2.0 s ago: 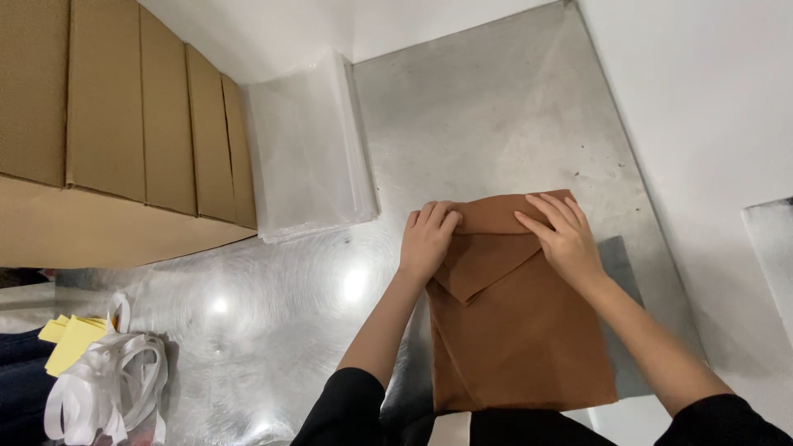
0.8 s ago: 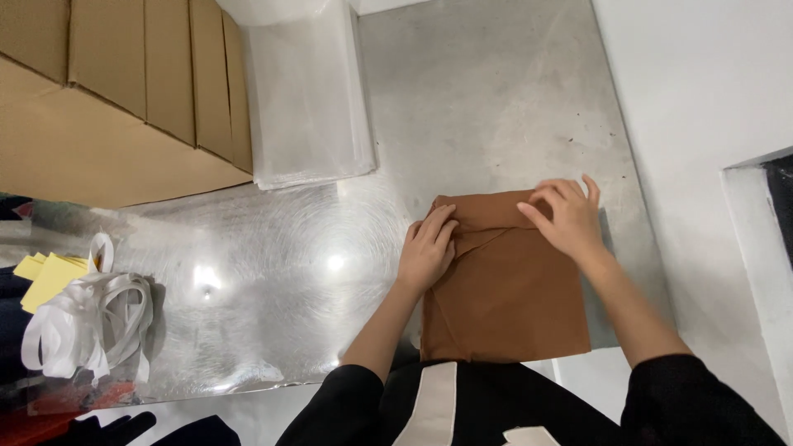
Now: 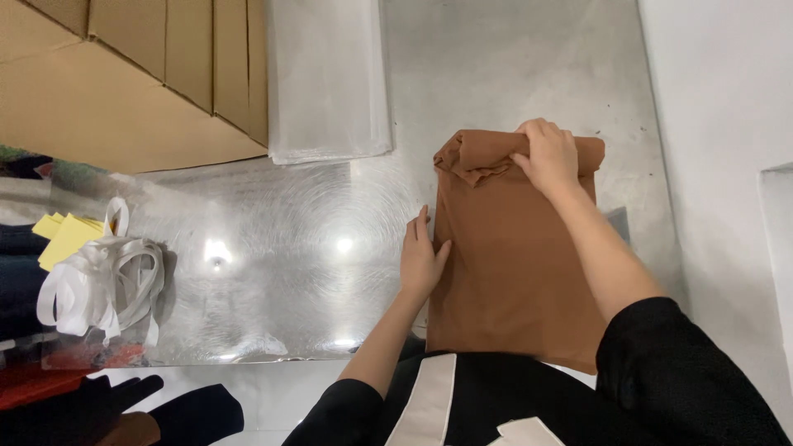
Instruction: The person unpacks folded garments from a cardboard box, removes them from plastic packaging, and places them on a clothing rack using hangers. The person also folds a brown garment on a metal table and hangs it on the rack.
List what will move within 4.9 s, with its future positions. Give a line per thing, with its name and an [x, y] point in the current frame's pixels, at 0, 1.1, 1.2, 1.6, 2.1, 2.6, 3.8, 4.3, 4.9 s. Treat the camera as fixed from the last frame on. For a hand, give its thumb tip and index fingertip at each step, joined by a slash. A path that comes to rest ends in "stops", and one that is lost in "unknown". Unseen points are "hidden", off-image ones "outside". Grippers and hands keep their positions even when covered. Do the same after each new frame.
brown garment: [514, 235] [522, 294] [521, 309] [518, 338] [508, 337] [445, 323] [367, 326] [616, 294] [688, 298]
left hand: [448, 242]/[423, 206] [471, 219]/[469, 208] [488, 224]/[485, 206] [482, 292]/[489, 266] [469, 290]/[482, 272] [426, 257]/[450, 243] [380, 306]/[358, 280] [427, 289]/[419, 261] [449, 267]/[439, 234]
right hand: [517, 159]/[519, 135] [523, 242]/[528, 218] [523, 271]/[528, 245] [537, 307]/[545, 279] [545, 290]/[545, 260] [480, 312]/[487, 287] [388, 334]/[409, 286] [618, 307]/[646, 267] [644, 275]/[683, 248]

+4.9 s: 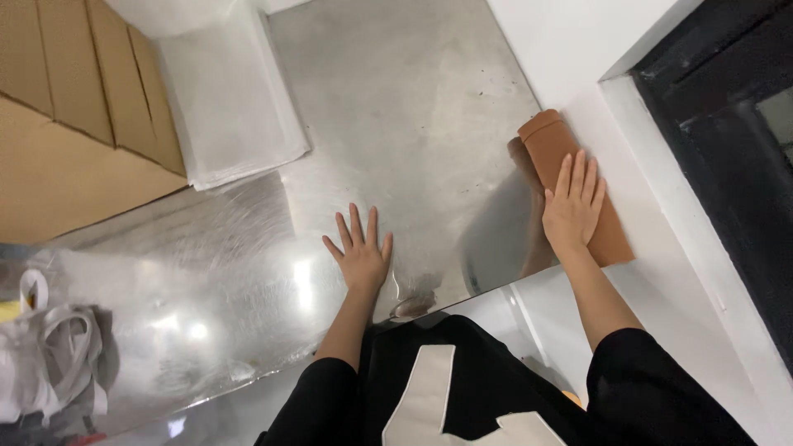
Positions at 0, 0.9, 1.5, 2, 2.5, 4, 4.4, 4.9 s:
left hand: [390, 235]/[373, 209] [303, 329]/[282, 313] outside outside outside outside outside outside
right hand: [548, 190]/[568, 157] [350, 281]/[338, 263] outside outside outside unknown

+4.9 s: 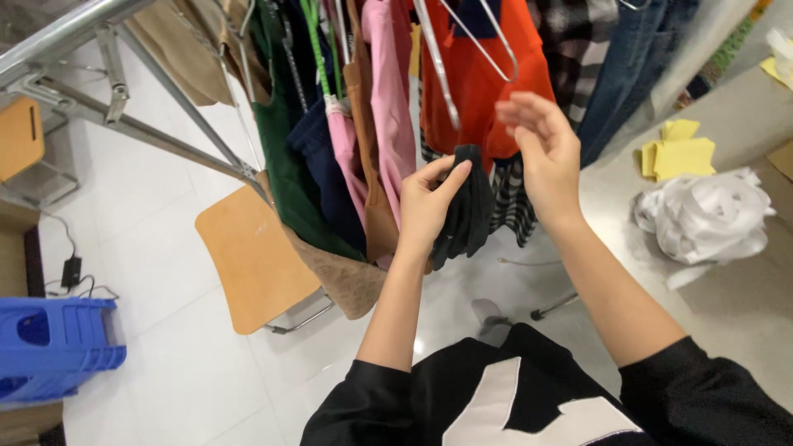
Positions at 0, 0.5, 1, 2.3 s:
black printed T-shirt: [465, 211] [562, 307] outside outside
left hand: [471, 165]/[471, 157] [657, 315]/[660, 300] outside outside
right hand: [518, 131]/[507, 99] [646, 318]/[644, 301] outside unknown

